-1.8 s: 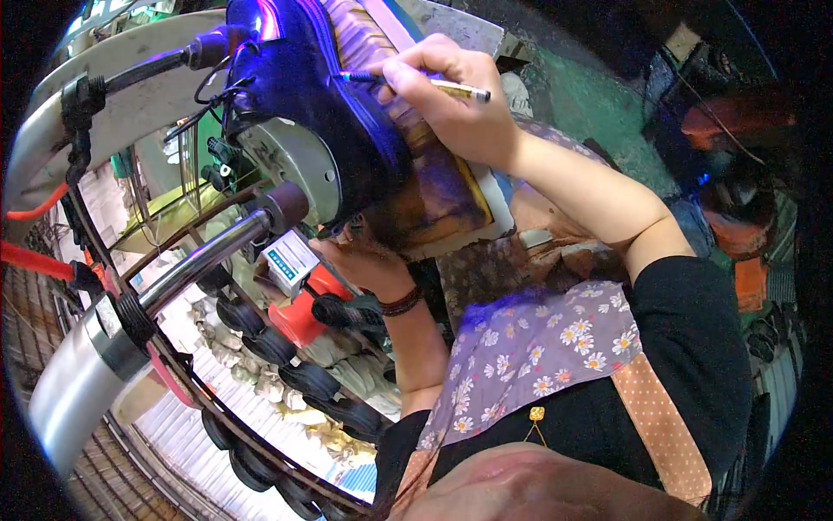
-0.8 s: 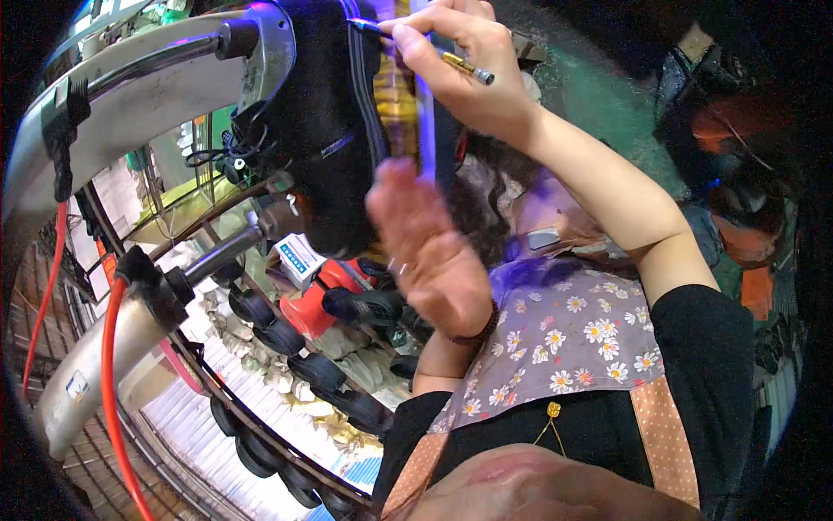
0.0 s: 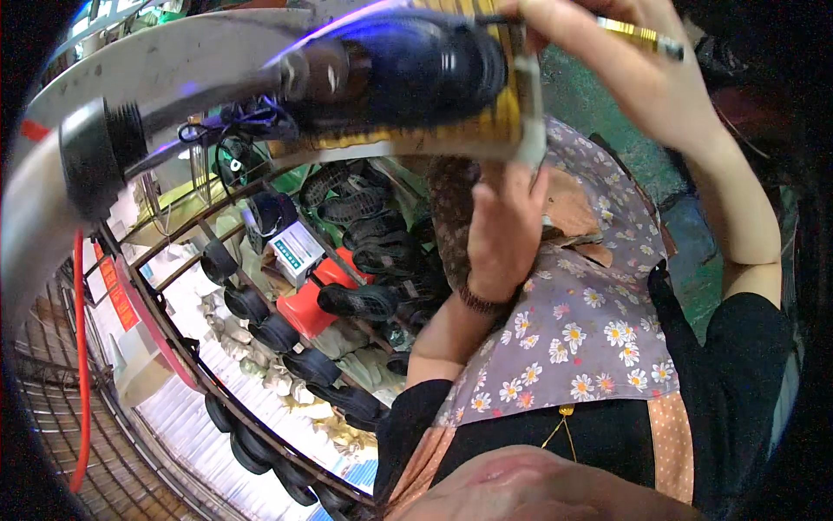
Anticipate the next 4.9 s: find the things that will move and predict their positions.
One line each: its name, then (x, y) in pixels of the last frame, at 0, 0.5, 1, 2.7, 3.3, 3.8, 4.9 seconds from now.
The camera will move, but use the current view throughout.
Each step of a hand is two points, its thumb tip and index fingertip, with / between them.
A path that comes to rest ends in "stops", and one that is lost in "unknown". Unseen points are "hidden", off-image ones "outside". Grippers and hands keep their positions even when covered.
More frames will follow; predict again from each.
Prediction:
marking pen: (599, 26) (508, 54) (425, 94) hidden hidden hidden hidden
black leather shoe upper on a last: (377, 76) (306, 108) (308, 114) hidden hidden hidden hidden
black leather shoe upper on a last: hidden hidden hidden hidden hidden (659, 152) (535, 146)
black rubber shoe sole: (475, 78) (357, 104) (369, 137) (306, 50) (326, 74) (313, 127) (371, 65)
rotating shoe press with yellow padded platform: (436, 128) (403, 113) (435, 158) (411, 49) (455, 104) stops
left hand: (466, 177)/(497, 125) (374, 180)/(279, 214) (403, 145)/(368, 137) (386, 146)/(315, 156) (398, 138)/(311, 159) (626, 169)/(581, 85) (327, 34)/(347, 36)
right hand: (544, 11)/(547, 39) outside (338, 97)/(329, 58) unknown

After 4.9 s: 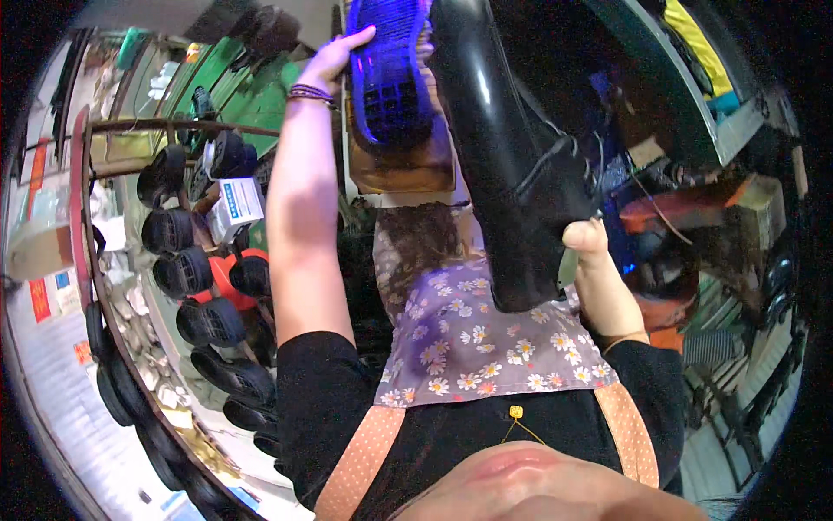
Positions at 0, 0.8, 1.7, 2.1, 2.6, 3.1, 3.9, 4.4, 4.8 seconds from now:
marking pen: hidden (532, 218) (497, 169) (537, 163) hidden hidden hidden (471, 105) (517, 102)
black leather shoe upper on a last: (514, 156) (412, 171) (467, 247) (484, 250) (514, 255) (527, 295) (417, 53) (411, 81) (405, 94)
black rubber shoe sole: (388, 68) (289, 187) (411, 207) (437, 204) (473, 219) (491, 260) (430, 128) (415, 131) (427, 127)
rotating shoe press with yellow padded platform: (404, 137) (404, 137) (404, 137) (404, 137) (404, 137) (404, 137) (404, 137) (404, 137) (443, 141)
left hand: (370, 27)/(380, 37) (348, 239)/(317, 169) (459, 284)/(424, 204) (453, 276)/(447, 172) (426, 281)/(431, 245) (474, 352)/(430, 281) (390, 110)/(413, 131) (368, 128)/(355, 114) (357, 126)/(354, 112)
right hand: (567, 235)/(525, 172) (486, 266)/(482, 169) (480, 277)/(430, 148) (504, 245)/(480, 156) (599, 222)/(595, 203) (599, 258)/(606, 223) outside (425, 150)/(454, 60) (513, 86)/(502, 46)

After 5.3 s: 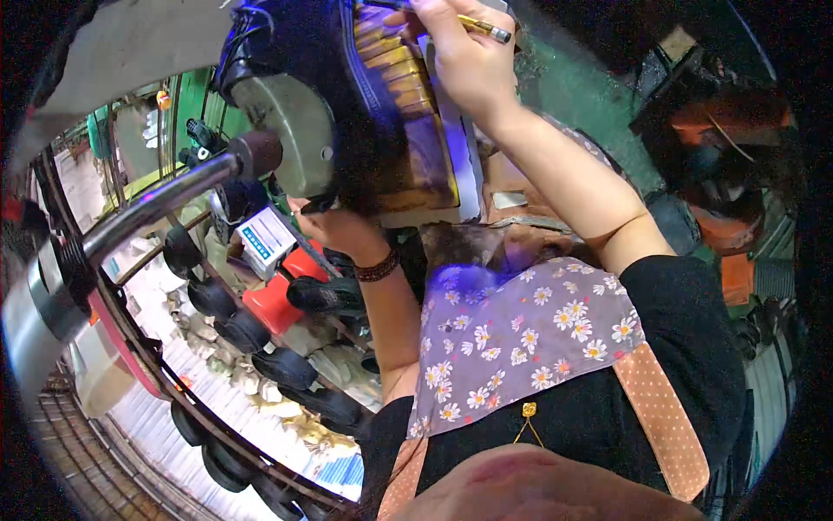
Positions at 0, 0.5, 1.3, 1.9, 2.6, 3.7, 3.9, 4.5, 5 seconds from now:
marking pen: (445, 16) (433, 96) (466, 43) (467, 84) (410, 63) (313, 126) (507, 12) hidden hidden
black leather shoe upper on a last: (299, 98) (292, 114) (277, 110) (316, 98) (288, 123) (282, 83) (340, 29) hidden hidden
black rubber shoe sole: (374, 98) (370, 118) (342, 124) (401, 116) (345, 120) (322, 42) (335, 126) (295, 94) (284, 91)
rotating shoe press with yellow padded platform: (410, 117) (413, 151) (374, 116) (433, 138) (380, 140) (323, 71) stops
left hand: (304, 195)/(304, 178) (309, 198)/(312, 175) (382, 227)/(359, 146) (348, 219)/(370, 181) (366, 176)/(266, 231) (396, 151)/(313, 164) (399, 138)/(299, 162) (377, 164)/(276, 194) (343, 149)/(266, 175)
right hand: outside (420, 80)/(399, 77) outside (456, 68)/(432, 65) (390, 38)/(376, 34) (311, 188)/(304, 149) (411, 22)/outside unknown

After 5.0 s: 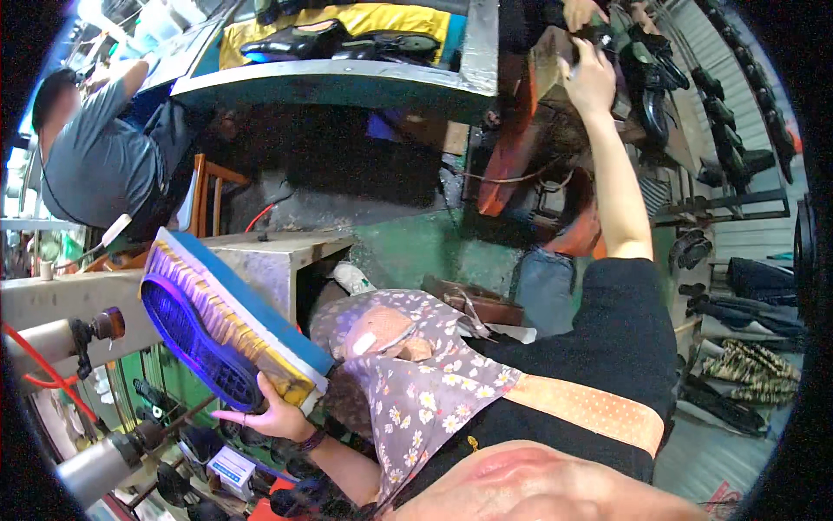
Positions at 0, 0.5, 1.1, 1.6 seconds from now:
marking pen: hidden (556, 55) (345, 314) (319, 303)
black leather shoe upper on a last: (599, 49) (533, 51) (287, 351) (285, 347)
left hand: (258, 374)/(213, 411) (272, 346)/(220, 372) (280, 366)/(269, 333) (243, 373)/(252, 337)
right hand: (555, 60)/(567, 37) (536, 53)/(537, 40) (365, 367)/(288, 296) (343, 385)/(284, 305)

